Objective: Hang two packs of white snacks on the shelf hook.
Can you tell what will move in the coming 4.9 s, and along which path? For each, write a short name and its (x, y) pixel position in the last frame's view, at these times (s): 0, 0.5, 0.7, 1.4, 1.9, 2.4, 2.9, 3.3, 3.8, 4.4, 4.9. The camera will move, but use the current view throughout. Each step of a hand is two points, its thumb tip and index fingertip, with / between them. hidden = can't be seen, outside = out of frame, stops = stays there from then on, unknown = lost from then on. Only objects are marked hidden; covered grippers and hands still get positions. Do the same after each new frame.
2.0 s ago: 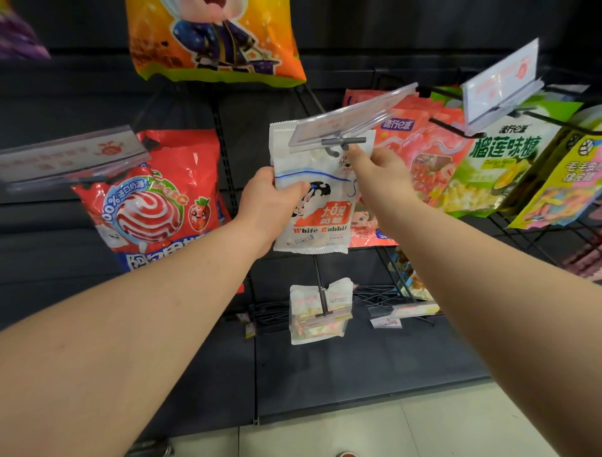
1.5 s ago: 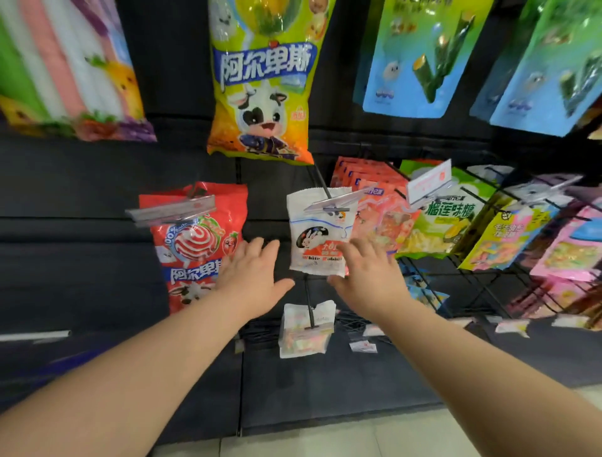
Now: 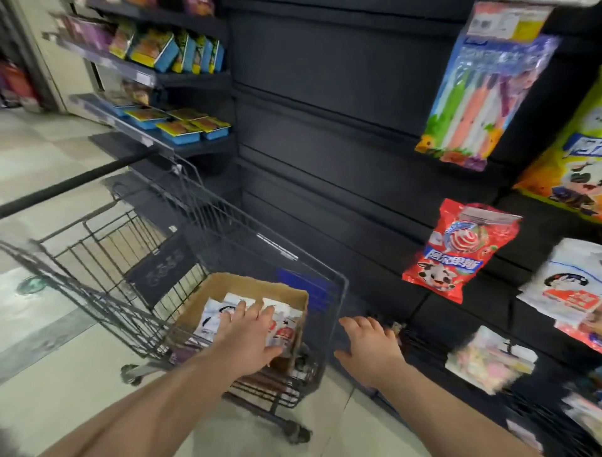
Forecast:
white White Rabbit candy pack: (237, 305) (237, 305) (237, 305) (237, 305) (237, 305) (232, 317) (228, 309) (226, 284) (254, 259) (346, 318) (473, 432)
white White Rabbit candy pack: (276, 316) (276, 316) (276, 316) (276, 316) (276, 316) (266, 320) (263, 313) (270, 297) (285, 279) (394, 394) outside
left hand: (284, 341)/(272, 297) (217, 314)/(212, 284) (220, 311)/(216, 284) (235, 292)/(231, 278) (234, 311)/(230, 300) (234, 301)/(226, 306) (226, 291)/(224, 299) (227, 269)/(225, 274) (260, 232)/(257, 247) (356, 283)/(356, 294) (496, 384)/(480, 393)
right hand: (334, 345)/(338, 313) (258, 327)/(267, 308) (261, 317)/(271, 303) (271, 305)/(278, 302) (275, 318)/(283, 318) (283, 308)/(286, 313) (282, 304)/(279, 306) (289, 290)/(284, 296) (321, 277)/(309, 285) (469, 408)/(447, 409) outside

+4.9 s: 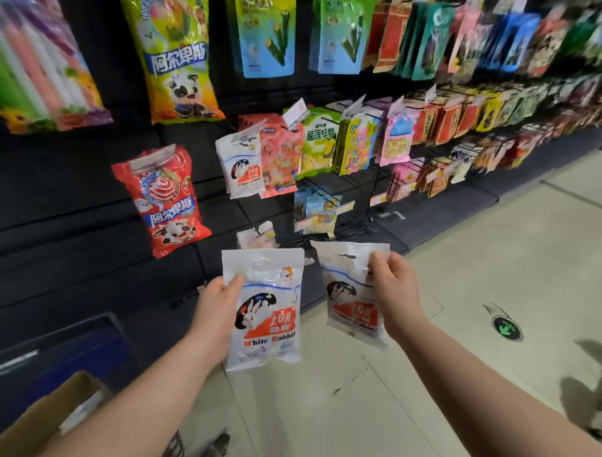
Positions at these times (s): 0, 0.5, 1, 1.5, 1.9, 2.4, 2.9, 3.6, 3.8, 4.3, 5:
white White Rabbit candy pack: (264, 309) (291, 254) (275, 214) (251, 210) (245, 208) (244, 206) (248, 203) (259, 195) (263, 190) (256, 175) (253, 171)
white White Rabbit candy pack: (352, 293) (359, 239) (329, 190) (280, 174) (259, 172) (255, 168) (248, 163) (250, 151) (250, 151) (250, 151) hidden
left hand: (247, 271)/(249, 284) (273, 226)/(276, 236) (258, 195)/(262, 205) (228, 196)/(232, 198) (224, 197)/(227, 196) (222, 194)/(225, 192) (227, 192)/(232, 191) (240, 183)/(245, 184) (245, 178)/(250, 178) (237, 160)/(240, 166) (234, 155)/(235, 162)
right hand: (374, 251)/(366, 264) (372, 209)/(369, 218) (338, 170)/(333, 177) (281, 153)/(278, 159) (259, 144)/(258, 152) (257, 140)/(256, 147) (251, 138)/(251, 146) (264, 156)/(260, 164) (266, 164)/(261, 165) (256, 145)/(257, 153) (253, 141)/(256, 148)

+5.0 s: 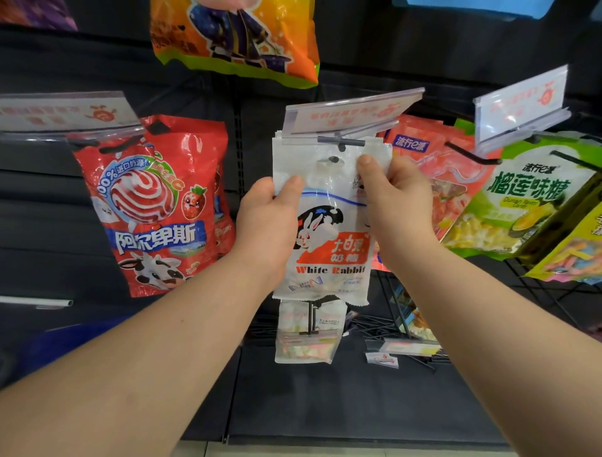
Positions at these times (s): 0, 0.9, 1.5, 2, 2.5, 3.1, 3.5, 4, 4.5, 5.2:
white White Rabbit candy pack: (329, 222) (313, 187) (318, 189) stops
left hand: (300, 170)/(300, 188) (293, 161)/(294, 153) (304, 199)/(280, 175) (321, 286)/(288, 198) outside unknown
right hand: (361, 153)/(360, 172) (344, 152)/(345, 149) (350, 187)/(367, 168) (361, 291)/(364, 219) outside/(211, 272) unknown

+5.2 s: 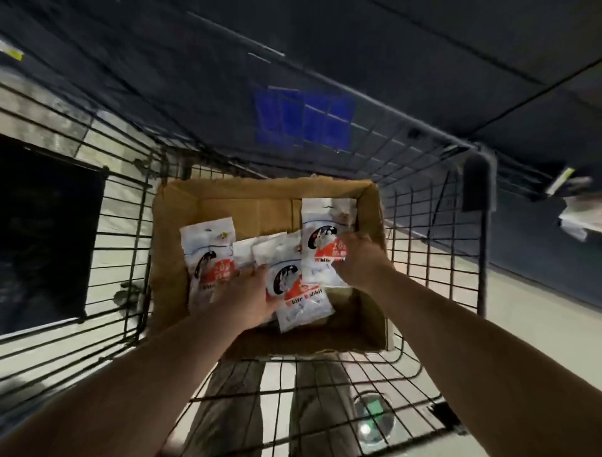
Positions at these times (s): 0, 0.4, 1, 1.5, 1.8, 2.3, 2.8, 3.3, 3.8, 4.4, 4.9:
white White Rabbit candy pack: (293, 283) (293, 283) (292, 288) (275, 304) (261, 289) (337, 267) outside outside hidden outside outside
white White Rabbit candy pack: (325, 241) (325, 241) (310, 241) (301, 251) (322, 258) (502, 291) outside hidden hidden hidden outside
left hand: (287, 293)/(266, 260) (286, 279)/(270, 269) (275, 252)/(272, 261) (260, 263)/(262, 268) (255, 252)/(255, 258) (330, 192)/(323, 216) outside unknown
right hand: (334, 262)/(341, 232) (327, 246)/(343, 222) (325, 217)/(337, 218) (323, 223)/(324, 226) (356, 221)/(352, 225) outside/(601, 279) unknown

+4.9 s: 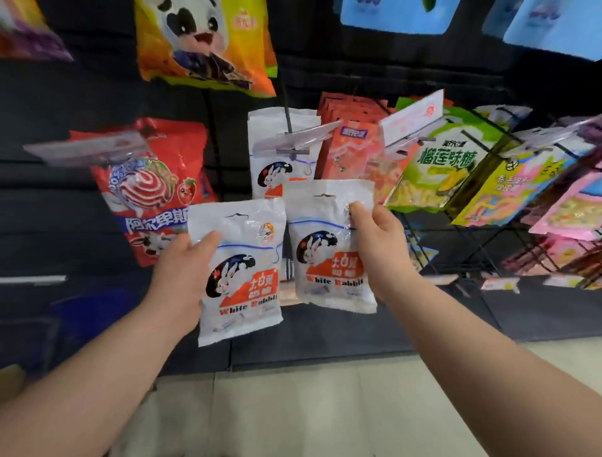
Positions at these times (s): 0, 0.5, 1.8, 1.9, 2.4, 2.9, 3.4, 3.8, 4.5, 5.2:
white White Rabbit candy pack: (240, 270) (227, 253) (246, 232) (252, 232) (295, 230) (291, 203) (293, 201) (294, 196) (288, 178) (282, 186)
white White Rabbit candy pack: (331, 245) (300, 211) (293, 177) (292, 166) (287, 158) (287, 158) hidden hidden hidden hidden
left hand: (221, 233)/(226, 232) (206, 222)/(207, 220) (220, 205)/(225, 201) (227, 206)/(232, 200) (274, 201)/(281, 198) (268, 178)/(273, 178) (271, 175)/(275, 178) (269, 169)/(273, 173) (266, 155)/(263, 158) (277, 236)/(250, 191)
right hand: (353, 203)/(349, 220) (314, 170)/(307, 183) (306, 145)/(306, 158) (309, 144)/(314, 155) (315, 184)/(310, 179) (310, 158)/(308, 157) (309, 157)/(306, 157) (307, 152)/(304, 155) (300, 138)/(303, 149) (320, 239)/(322, 200)

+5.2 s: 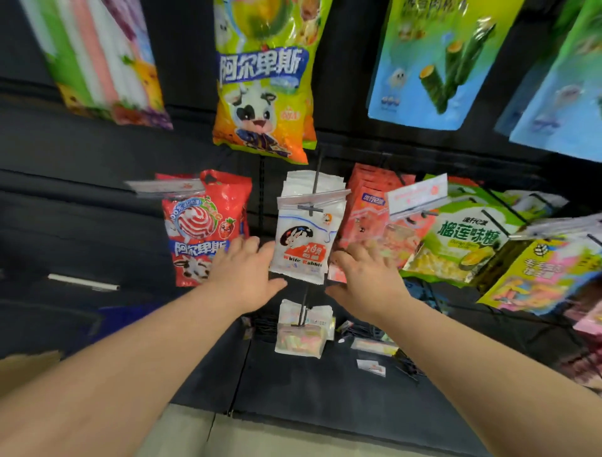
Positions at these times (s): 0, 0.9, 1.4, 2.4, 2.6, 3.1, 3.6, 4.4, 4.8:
left hand: (287, 276)/(273, 235) outside outside outside outside outside outside outside outside
right hand: (324, 285)/(333, 252) (44, 450)/(61, 363) outside outside outside outside outside outside outside

